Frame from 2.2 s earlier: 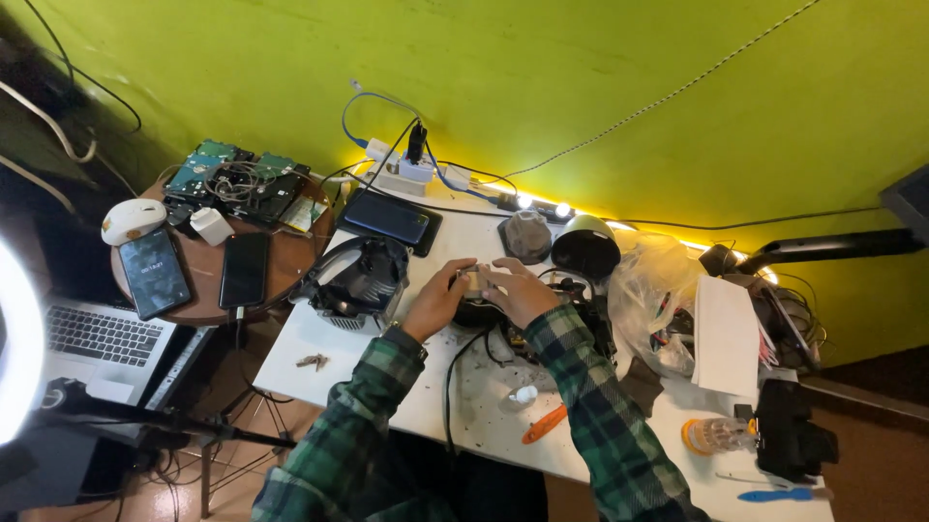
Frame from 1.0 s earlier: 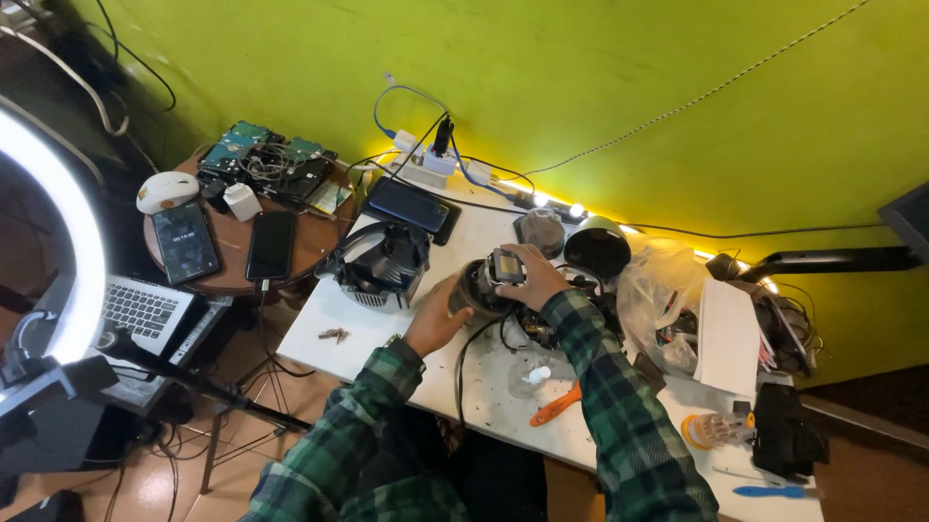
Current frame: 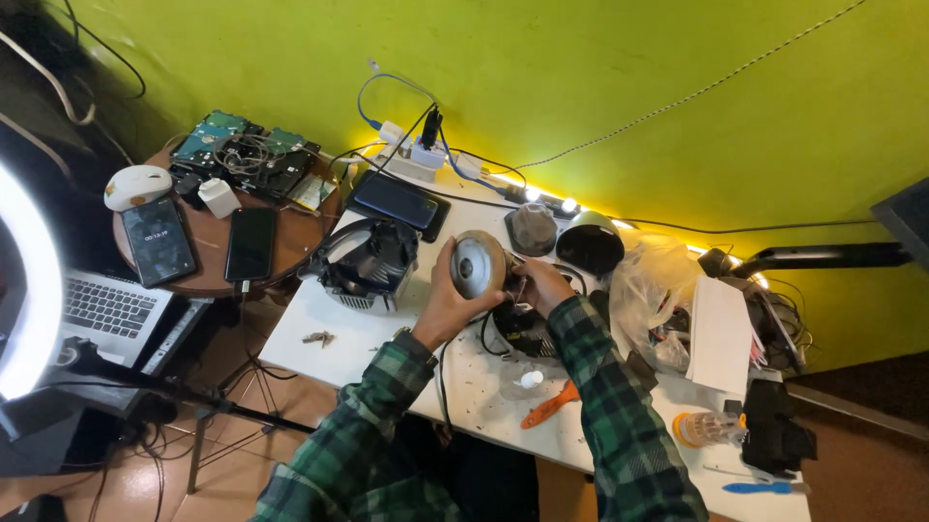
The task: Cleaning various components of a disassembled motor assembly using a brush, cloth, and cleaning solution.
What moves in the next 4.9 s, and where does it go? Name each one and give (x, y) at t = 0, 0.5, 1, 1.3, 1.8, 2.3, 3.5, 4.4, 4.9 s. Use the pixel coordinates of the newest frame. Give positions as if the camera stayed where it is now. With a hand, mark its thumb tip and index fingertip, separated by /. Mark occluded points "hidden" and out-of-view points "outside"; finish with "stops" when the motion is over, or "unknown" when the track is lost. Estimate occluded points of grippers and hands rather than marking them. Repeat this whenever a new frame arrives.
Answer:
motor with round metal fan cover: (482, 268) (472, 265) (470, 277) (485, 276) (478, 275) (480, 280) (487, 288) stops
crumpled dirty white cloth: hidden hidden hidden (533, 252) (482, 265) (478, 272) (502, 258) (604, 417) (604, 417)
left hand: (506, 294)/(451, 234) (499, 284)/(433, 241) (467, 272)/(435, 262) (480, 270)/(448, 263) (478, 274)/(456, 264) (479, 280)/(453, 261) (483, 287)/(456, 265) (486, 289)/(483, 259) (488, 291)/(482, 264)
right hand: (514, 272)/(511, 260) (499, 276)/(496, 253) (499, 269)/(488, 253) (515, 247)/(514, 235) (487, 261)/(485, 249) (488, 266)/(483, 255) (495, 253)/(489, 249) (619, 387)/(618, 383) (554, 391)/(570, 383)

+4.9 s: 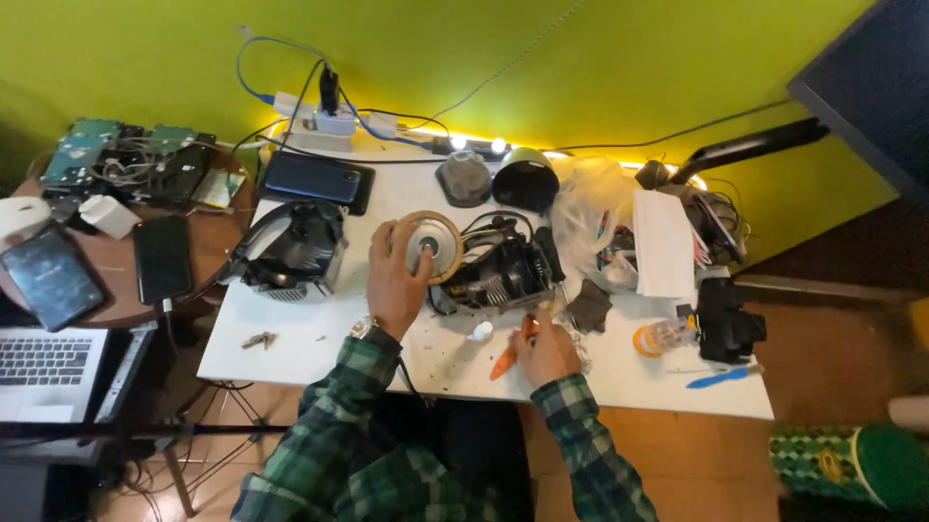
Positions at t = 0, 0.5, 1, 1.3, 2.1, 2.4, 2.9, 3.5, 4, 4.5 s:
orange-handled paintbrush: (517, 345) (581, 340) (513, 226) (493, 221) (476, 215) (485, 219) (460, 210) (468, 209) (482, 208) (455, 213)
left hand: (426, 251)/(412, 224) (422, 245)/(393, 215) stops
right hand: (515, 334)/(530, 323) (587, 338)/(601, 323) (507, 225)/(517, 216) (483, 220)/(495, 213) (473, 216)/(479, 213) (485, 219)/(494, 213) (456, 212)/(463, 206) (465, 211)/(477, 206) (485, 206)/(494, 203) (456, 213)/(465, 208)

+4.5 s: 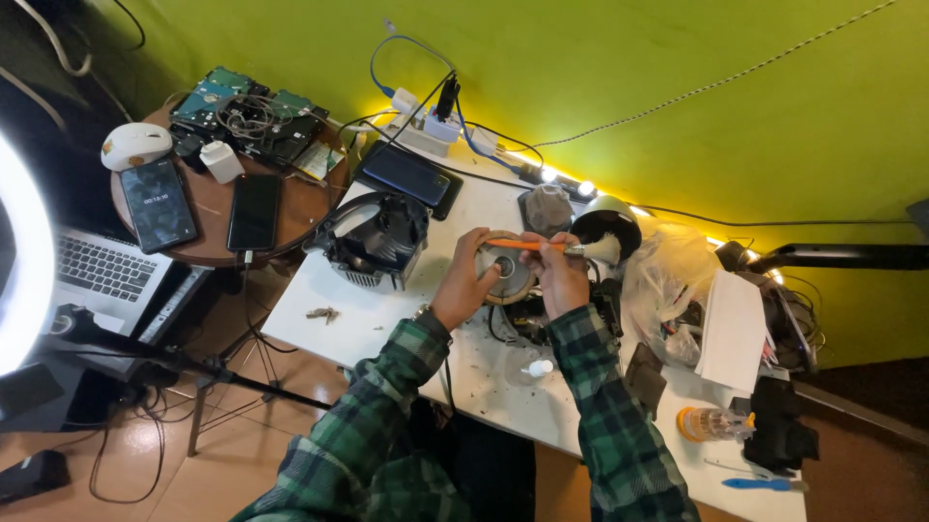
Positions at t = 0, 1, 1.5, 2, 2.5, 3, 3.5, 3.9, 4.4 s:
orange-handled paintbrush: (555, 248) (597, 388) (605, 386) (605, 386) (605, 386) (605, 386) (605, 386) (605, 386) (642, 384)
small white-capped spray bottle: (533, 373) (533, 373) (535, 376) (546, 300) (536, 288) (536, 287) (517, 373) (528, 380) (528, 380)
left hand: (496, 260)/(487, 225) (498, 256)/(467, 226) (498, 264)/(477, 235) (483, 252)/(477, 244) (500, 221)/(484, 207) (499, 235)/(479, 220) (509, 271)/(481, 226) (508, 289)/(479, 233) (508, 285)/(481, 233)
right hand: (542, 244)/(553, 242) (582, 386)/(630, 362) (514, 372)/(566, 346) (512, 298)/(538, 295) (506, 286)/(531, 289) (504, 286)/(531, 288) (487, 364)/(509, 350) (565, 391)/(566, 363) (622, 411)/(632, 395)

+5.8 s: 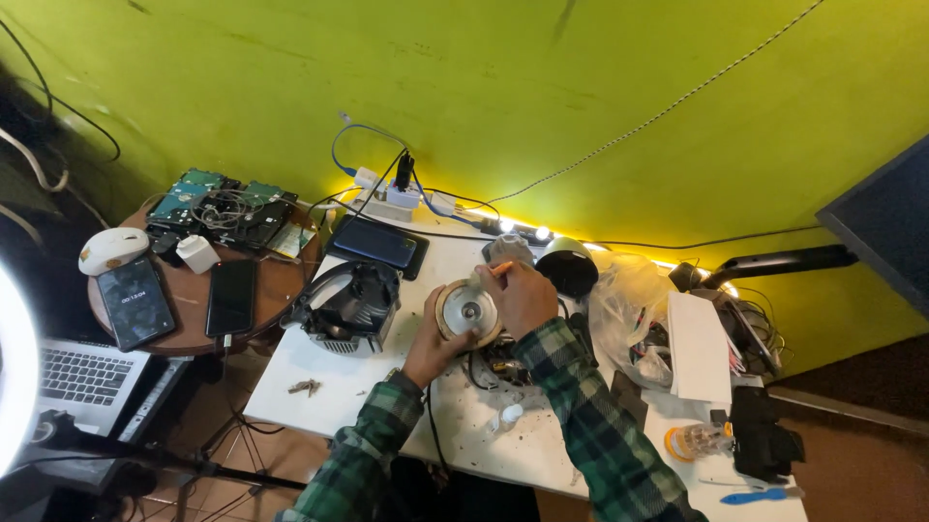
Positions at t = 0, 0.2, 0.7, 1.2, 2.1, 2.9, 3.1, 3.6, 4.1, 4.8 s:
orange-handled paintbrush: (493, 273) (481, 276) (481, 268) (485, 271) (496, 268) (507, 270) (477, 277) (571, 321) (602, 409) (597, 413)
left hand: (485, 321)/(447, 273) (487, 320)/(447, 274) (483, 323)/(449, 287) (481, 316)/(442, 274) (475, 319)/(437, 278) (484, 318)/(443, 276) (494, 317)/(466, 291) (476, 326)/(434, 282) (476, 344)/(435, 287) (457, 345)/(418, 293)
right hand: (474, 272)/(492, 275) (460, 279)/(481, 290) (468, 261)/(469, 264) (467, 267)/(475, 267) (476, 267)/(477, 263) (493, 264)/(508, 279) (466, 266)/(463, 280) (569, 305)/(563, 317) (598, 412)/(623, 403) (512, 411)/(551, 383)

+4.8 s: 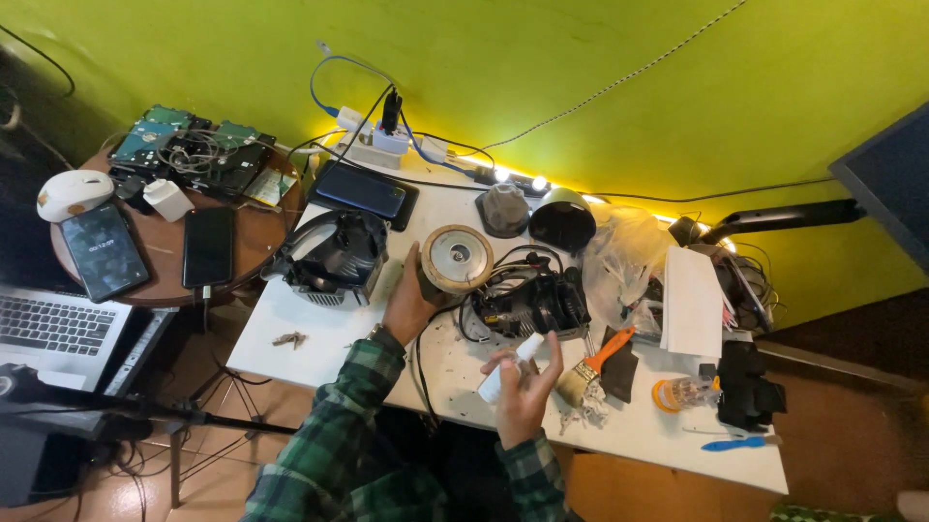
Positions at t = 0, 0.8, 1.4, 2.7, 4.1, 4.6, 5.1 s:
small white-capped spray bottle: (511, 368) (529, 337) (516, 313) (508, 319) (466, 316) (466, 293) (475, 245)
left hand: (453, 295)/(413, 242) (424, 299)/(415, 297) (412, 327)/(417, 323) (386, 323)/(415, 330) (393, 321)/(402, 323) (397, 324)/(406, 326) (399, 327)/(405, 328)
right hand: (509, 361)/(549, 334) (536, 314)/(543, 285) (512, 303)/(542, 273) (499, 308)/(511, 293) (462, 307)/(476, 289) (455, 289)/(466, 268) (475, 238)/(479, 224)

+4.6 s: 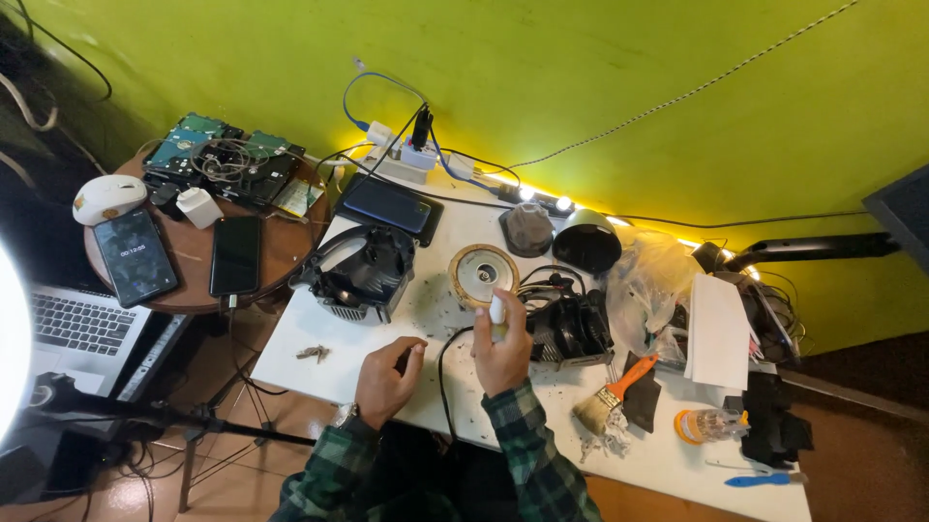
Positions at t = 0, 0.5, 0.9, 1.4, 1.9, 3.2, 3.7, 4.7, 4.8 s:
small white-capped spray bottle: (498, 318) (510, 270) (538, 262) (560, 287) (561, 324) (475, 305) (515, 286) (556, 392) (556, 392)
left hand: (420, 342)/(428, 345) (422, 346)/(427, 346) (421, 345)/(428, 346) (422, 346)/(427, 347) (422, 346)/(427, 347) (421, 345)/(427, 346) (421, 345)/(426, 346) (513, 368)/(521, 370) (517, 369)/(525, 371)
right hand: (482, 310)/(494, 290) (505, 261)/(508, 246) (532, 255)/(532, 242) (560, 278)/(560, 268) (564, 316)/(565, 303) (462, 294)/(473, 279) (502, 271)/(508, 263) (573, 403)/(592, 383) (602, 410)/(616, 396)

